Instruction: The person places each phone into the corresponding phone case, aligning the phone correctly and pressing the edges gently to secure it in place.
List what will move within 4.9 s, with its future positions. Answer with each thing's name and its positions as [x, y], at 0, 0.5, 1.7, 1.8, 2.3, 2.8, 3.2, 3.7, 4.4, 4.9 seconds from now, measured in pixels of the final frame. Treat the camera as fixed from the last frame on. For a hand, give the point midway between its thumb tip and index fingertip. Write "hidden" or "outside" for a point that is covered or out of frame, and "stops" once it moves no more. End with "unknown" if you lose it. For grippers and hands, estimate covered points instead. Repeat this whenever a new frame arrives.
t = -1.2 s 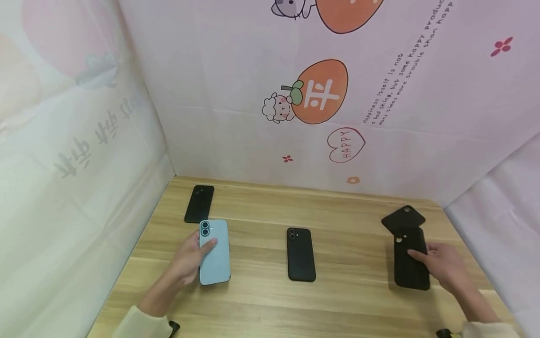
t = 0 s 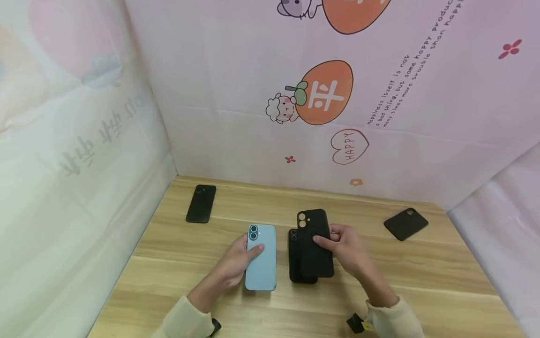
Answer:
light blue phone: [262, 257] [268, 260] [274, 263] [274, 263] [274, 264] [278, 273] [278, 272] [279, 272] [280, 271] [278, 265]
black phone case: [315, 243] [298, 248] [275, 255] [274, 255] [274, 256] [279, 265] [279, 268] [279, 272] [280, 271] [278, 265]
left hand: [267, 240] [275, 239] [281, 239] [281, 239] [283, 242] [291, 250] [291, 252] [291, 254] [292, 251] [287, 248]
right hand: [320, 238] [301, 244] [282, 248] [284, 246] [294, 233] [292, 231] [291, 233] stops

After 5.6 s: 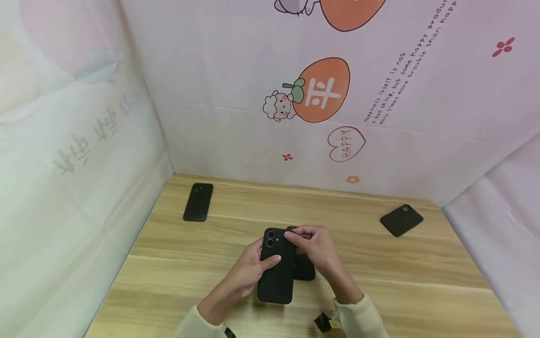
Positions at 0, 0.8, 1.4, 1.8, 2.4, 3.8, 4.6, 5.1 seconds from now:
light blue phone: [277, 265] [280, 267] [275, 254] [272, 248] [274, 263] [275, 253] [279, 255] [276, 250]
black phone case: [277, 265] [280, 267] [275, 254] [272, 248] [274, 263] [275, 253] [279, 255] [276, 250]
left hand: [288, 249] [285, 251] [274, 242] [269, 237] [270, 243] [267, 241] [271, 242] [267, 238]
right hand: [291, 237] [295, 238] [292, 242] [286, 251] [287, 264] [303, 245] stops

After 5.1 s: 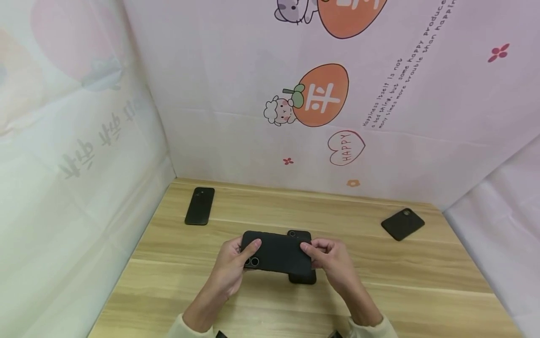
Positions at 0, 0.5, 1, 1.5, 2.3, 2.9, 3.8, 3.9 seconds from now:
light blue phone: [277, 253] [271, 245] [270, 244] [269, 244] [276, 273] [273, 269] [265, 255] [265, 256]
black phone case: [277, 253] [271, 245] [270, 244] [269, 244] [276, 273] [273, 269] [265, 255] [265, 256]
left hand: [268, 240] [262, 236] [260, 234] [259, 233] [274, 255] [273, 250] [263, 249] [262, 250]
right hand: [306, 250] [302, 260] [297, 261] [297, 262] [289, 270] [284, 265] [277, 255] [277, 256]

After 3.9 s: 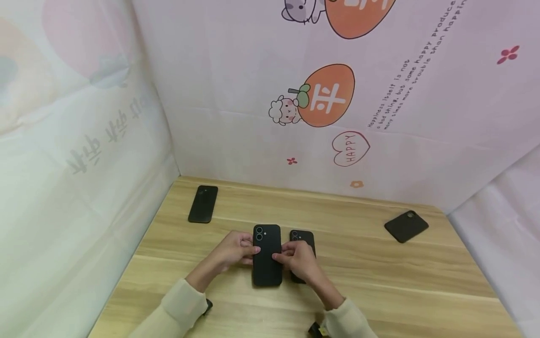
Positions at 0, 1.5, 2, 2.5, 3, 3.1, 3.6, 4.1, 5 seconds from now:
left hand: [265, 249] [261, 253] [253, 232] [210, 203] [208, 203] [210, 204] stops
right hand: [280, 255] [279, 260] [301, 236] [381, 225] [419, 221] [418, 223] [413, 222] [410, 225] [416, 228]

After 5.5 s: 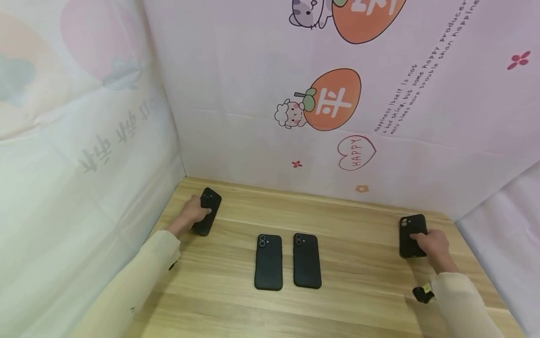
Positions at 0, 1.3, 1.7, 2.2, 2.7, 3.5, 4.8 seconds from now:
dark gray phone: [207, 211] [234, 226] [248, 237] [258, 244] [264, 251] [272, 252] [276, 259]
black phone case: [413, 236] [352, 234] [321, 239] [298, 243] [282, 241] [273, 244] [276, 258]
left hand: [208, 205] [240, 217] [256, 226] [267, 232] [276, 229] [276, 232] [282, 244]
right hand: [422, 236] [354, 230] [323, 234] [298, 237] [286, 235] [279, 239] [288, 225]

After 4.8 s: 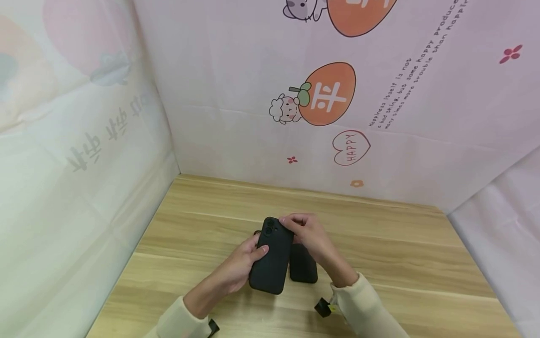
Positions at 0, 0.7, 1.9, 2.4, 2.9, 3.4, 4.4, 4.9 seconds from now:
left hand: [278, 240] [278, 242] [277, 241] [275, 242] [263, 229] [267, 242] [262, 236] [263, 236]
right hand: [284, 222] [286, 222] [288, 232] [285, 238] [283, 256] [287, 265] [299, 244] [300, 243]

